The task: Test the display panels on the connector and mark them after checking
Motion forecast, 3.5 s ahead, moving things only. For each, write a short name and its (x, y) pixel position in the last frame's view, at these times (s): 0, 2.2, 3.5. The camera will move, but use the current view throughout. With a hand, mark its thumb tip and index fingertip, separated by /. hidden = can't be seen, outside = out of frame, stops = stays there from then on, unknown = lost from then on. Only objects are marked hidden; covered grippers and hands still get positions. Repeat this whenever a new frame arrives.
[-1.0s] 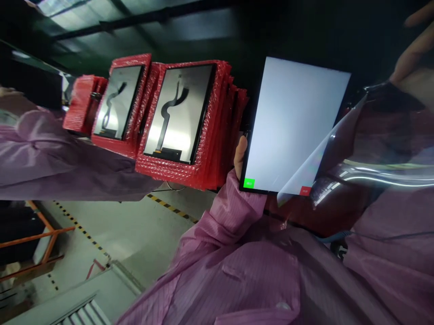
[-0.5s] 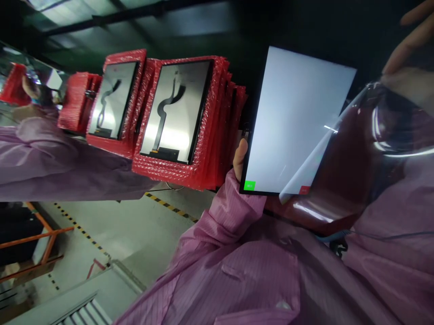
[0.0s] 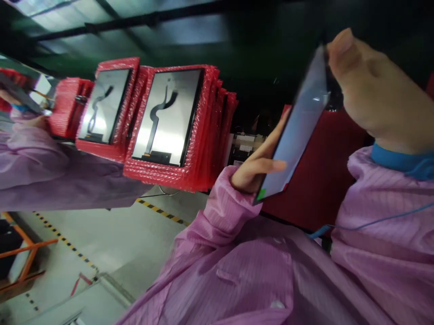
display panel with flex cable: (296, 131) (310, 162) (312, 162)
right hand: (336, 31)/(313, 66) (346, 135)/(350, 121) (276, 153)/(279, 161)

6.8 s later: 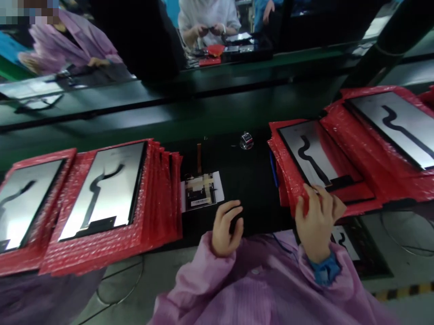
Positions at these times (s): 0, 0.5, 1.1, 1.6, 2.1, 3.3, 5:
display panel with flex cable: (315, 155) (316, 156) (274, 185) (254, 192) (252, 190) (247, 185) (245, 185)
red bubble-wrap sleeve: (314, 162) (314, 164) (273, 191) (253, 196) (251, 196) (247, 190) (245, 189)
blue marker pen: (274, 169) (274, 169) (274, 169) (274, 169) (274, 169) (274, 169) (312, 208)
left hand: (239, 219)/(243, 211) (297, 186)/(289, 174) (262, 201)/(254, 191) (239, 203)/(234, 197) (245, 227)/(231, 203) (241, 225)/(223, 201) (222, 223)/(227, 232)
right hand: (300, 199)/(298, 184) (309, 198)/(305, 197) (293, 220)/(291, 210) (278, 206)/(279, 195) (273, 204)/(277, 204) (268, 197)/(270, 200) (279, 200)/(272, 200)

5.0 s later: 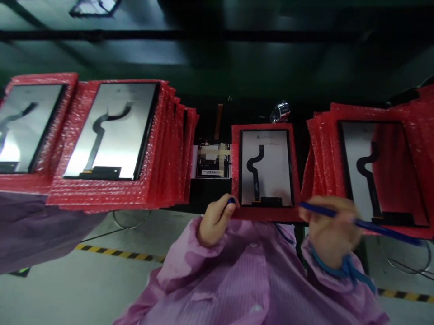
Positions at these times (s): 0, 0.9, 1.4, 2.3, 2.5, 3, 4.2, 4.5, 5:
blue marker pen: (356, 223) (289, 201) outside (377, 236) (356, 235) (276, 201) (300, 161) stops
blue pen cap: (231, 201) (243, 200) (242, 201) (241, 205) (243, 206) (244, 208) hidden hidden hidden
left hand: (235, 204)/(237, 213) (246, 201)/(245, 198) (245, 201)/(244, 198) (244, 207)/(244, 203) (248, 211)/(244, 206) (248, 214)/(244, 208) (251, 205)/(246, 177) (248, 200)/(247, 177) (221, 132)/(215, 117)
right hand: (308, 199)/(296, 195) (269, 191)/(274, 204) outside unknown

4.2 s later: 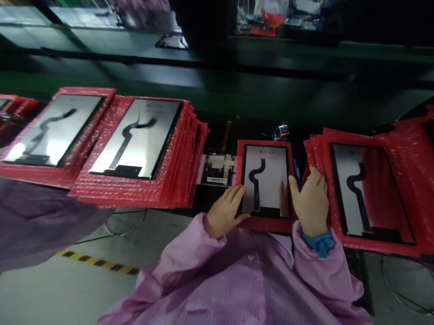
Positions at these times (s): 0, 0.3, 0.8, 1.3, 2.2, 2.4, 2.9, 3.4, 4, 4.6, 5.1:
orange test connector ribbon: (227, 135) (227, 135) (227, 135) (216, 123) (239, 147) (242, 156) hidden hidden (243, 163) (230, 156) (230, 156)
left hand: (251, 213)/(248, 186) (249, 208)/(249, 186) (227, 144)/(223, 131) (229, 129)/(225, 122) (243, 146)/(243, 152) (244, 154)/(243, 161) (243, 162)/(243, 168) (244, 164)/(243, 170) (246, 165)/(244, 169) (227, 156)/(228, 159) (229, 184)/(231, 174)
right hand: (291, 176)/(305, 170) (276, 198)/(283, 189) (251, 178)/(261, 155) (247, 181)/(244, 160) (255, 164)/(249, 175) (246, 174)/(251, 182) (250, 165)/(252, 171) (249, 165)/(252, 172) (249, 166)/(251, 172) (260, 161)/(252, 163) (268, 157)/(259, 161)

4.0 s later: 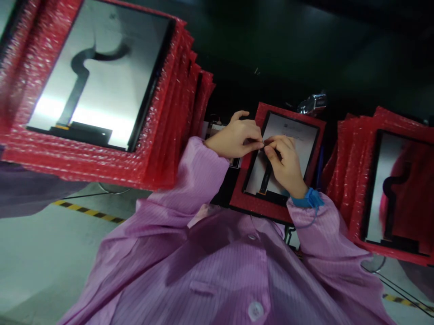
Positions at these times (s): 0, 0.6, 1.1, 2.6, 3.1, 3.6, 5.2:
display panel with flex cable: (283, 159) (283, 159) (283, 159) (241, 144) (233, 141) (264, 125) hidden
orange test connector ribbon: (258, 142) (244, 130) (241, 129) hidden hidden hidden hidden
left hand: (261, 145)/(257, 150) (242, 130)/(241, 134) (235, 164)/(239, 152) (225, 127)/(255, 141) (207, 129)/(225, 142) (217, 122)/(248, 123) unknown
right hand: (266, 147)/(266, 155) (286, 144)/(271, 144) (299, 140)/(282, 143) (256, 186)/(261, 158) (251, 178)/(260, 157) (268, 184)/(316, 143) (395, 72)/(368, 87)

